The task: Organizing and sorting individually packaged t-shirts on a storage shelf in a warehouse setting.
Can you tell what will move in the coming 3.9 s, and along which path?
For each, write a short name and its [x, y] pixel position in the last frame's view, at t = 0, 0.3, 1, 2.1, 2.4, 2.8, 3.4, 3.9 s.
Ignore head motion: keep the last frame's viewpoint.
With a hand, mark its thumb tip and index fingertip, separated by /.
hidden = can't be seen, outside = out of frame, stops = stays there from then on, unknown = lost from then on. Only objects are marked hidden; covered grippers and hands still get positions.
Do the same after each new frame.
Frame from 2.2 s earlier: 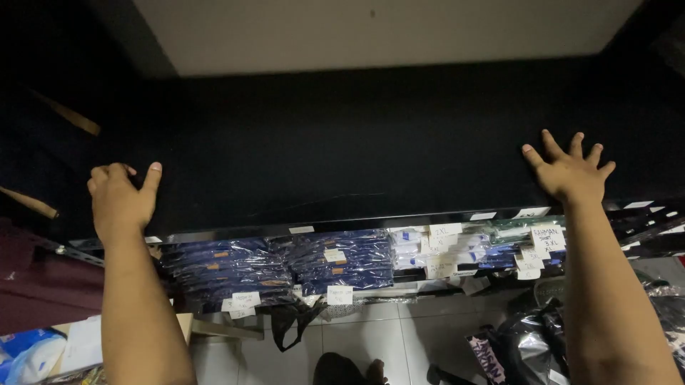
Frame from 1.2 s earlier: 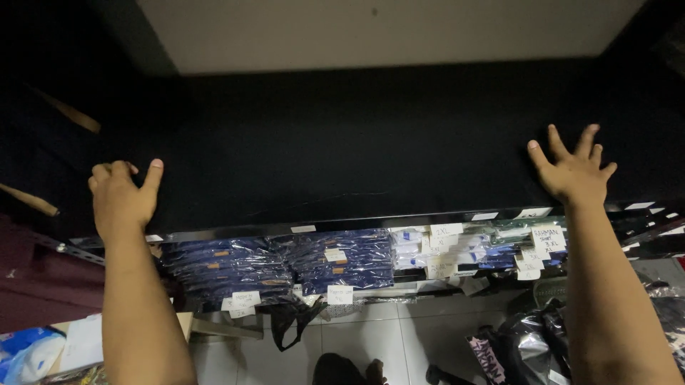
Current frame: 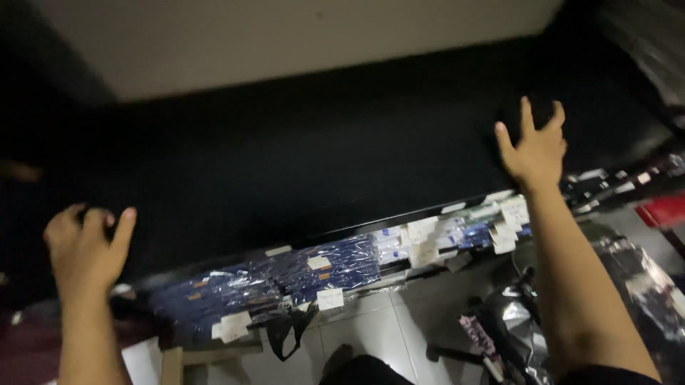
bagged black t-shirt with white and red ninja print: hidden [622, 303] [622, 303] [599, 311] [577, 322] [611, 315] [347, 180] [324, 163]
right hand: [499, 127]/[523, 104] [522, 153]/[523, 146] [527, 367]/[529, 355] [684, 346]/outside [651, 336]/[667, 330] [670, 369]/[666, 346] [414, 254]/[410, 222] [372, 198]/[369, 166]

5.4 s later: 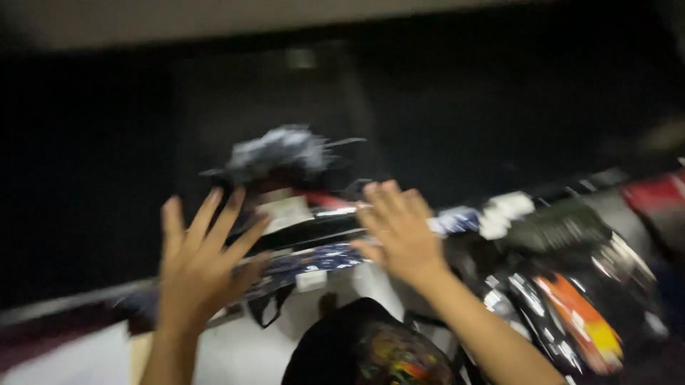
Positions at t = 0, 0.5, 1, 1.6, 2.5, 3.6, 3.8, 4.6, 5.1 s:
bagged black t-shirt with orange cartoon print: [583, 305] [583, 305] [527, 301] [451, 282] [507, 313] [449, 117] [446, 115] [538, 73] [560, 75]
left hand: [270, 256]/[267, 216] [404, 264]/[397, 252] [514, 296]/[516, 290] [520, 297]/[503, 273] [505, 316]/[494, 292] [468, 201]/[479, 164] [466, 209]/[491, 176] [563, 191]/[576, 130] [571, 187]/[586, 124]
right hand: [353, 247]/[355, 207] [527, 305]/[553, 288] [563, 343]/[569, 313] [628, 368]/[658, 364] [678, 365]/outside [510, 208]/[509, 187] [528, 193]/[533, 174] [629, 139]/[607, 114] [637, 139]/[628, 108]

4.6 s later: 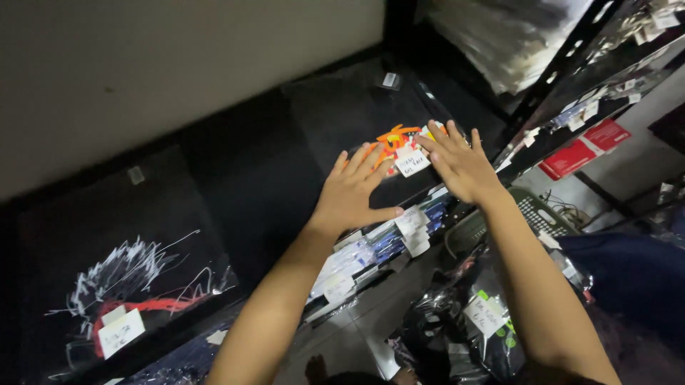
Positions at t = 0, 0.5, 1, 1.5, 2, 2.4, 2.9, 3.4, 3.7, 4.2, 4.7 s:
bagged black t-shirt with white and red ninja print: [118, 267] [118, 267] [118, 267] [118, 267] [118, 267] [118, 267] [118, 267] [118, 267] [118, 267] [171, 236] [143, 236]
bagged black t-shirt with orange cartoon print: [369, 118] [382, 118] [379, 136] stops
bagged black t-shirt with green lettering: [498, 310] [498, 310] [519, 304] [478, 317] [434, 340] [447, 331] [381, 288] [191, 307] [22, 363] outside outside
left hand: [398, 217]/[390, 163] [403, 212]/[395, 157] [412, 207]/[409, 160] [404, 276]/[422, 294] [397, 312]/[400, 319] [381, 335]/[403, 324] [306, 325]/[317, 315] [120, 339]/[124, 299] outside outside outside
right hand: [432, 158]/[417, 141] [438, 156]/[427, 132] [459, 347]/[492, 298] outside/[458, 332] [486, 356]/[497, 339] [509, 355]/[508, 333] [450, 303]/[459, 265] [248, 255]/[253, 219] [110, 296]/[97, 233] outside [45, 332]/[52, 285]

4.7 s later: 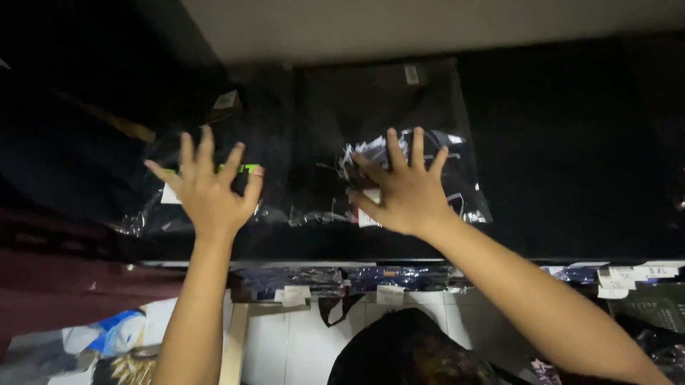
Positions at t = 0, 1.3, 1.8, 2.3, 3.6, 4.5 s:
bagged black t-shirt with white and red ninja print: [387, 144] [336, 139] stops
bagged black t-shirt with pink print and size note: outside outside outside outside outside [615, 322]
right hand: [353, 198]/[356, 158] outside outside outside outside outside/[625, 375]

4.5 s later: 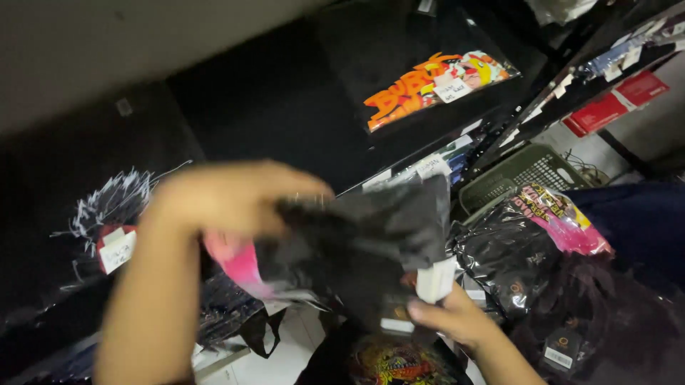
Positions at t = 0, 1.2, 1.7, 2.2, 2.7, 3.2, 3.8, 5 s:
bagged black t-shirt with pink print and size note: [342, 251] [284, 152] [276, 155] [275, 161] stops
bagged black t-shirt with pink print: [524, 246] [524, 246] [524, 246] [524, 246] [524, 246] [524, 246] [524, 246] [463, 264]
bagged dark maroon t-shirt: [610, 326] [610, 326] [610, 326] [610, 326] [610, 326] [610, 326] [610, 326] [627, 355]
left hand: [277, 227]/[333, 214] [268, 191]/[234, 145] [226, 240]/[202, 193] [272, 152]/[249, 110] [302, 202]/[276, 129] [258, 253]/[277, 215] [314, 282]/[295, 269] [412, 262]/[421, 269]
right hand: [419, 315]/[409, 276] [351, 207]/[352, 166] [353, 167]/[338, 139] [288, 85]/[289, 54] [280, 104]/[280, 78] [333, 207]/[323, 168] [494, 286]/[496, 243] [534, 289]/[550, 268]

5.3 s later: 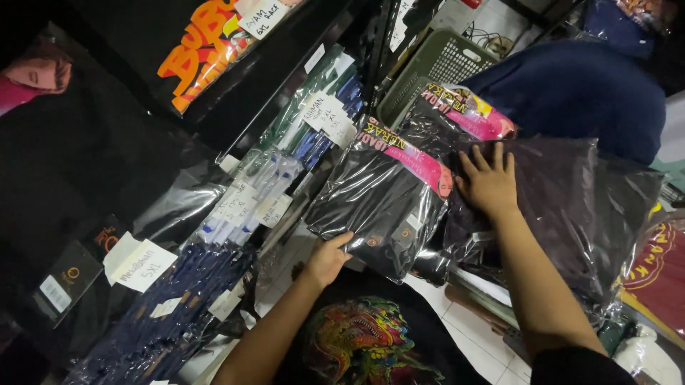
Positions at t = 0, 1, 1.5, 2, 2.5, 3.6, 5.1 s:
bagged black t-shirt with pink print: [380, 201] [383, 212] [392, 219] [374, 251] [291, 205] outside outside
left hand: [354, 233]/[350, 225] [315, 244]/[325, 237] [309, 263]/[328, 238] [323, 305]/[334, 297] [191, 364]/[200, 323] [49, 361]/outside outside
right hand: [458, 180]/[462, 154] [467, 216]/[479, 181] [493, 258]/[519, 213] [487, 227]/[450, 206] [380, 167]/[374, 125] [85, 260]/[75, 217] [12, 272]/outside

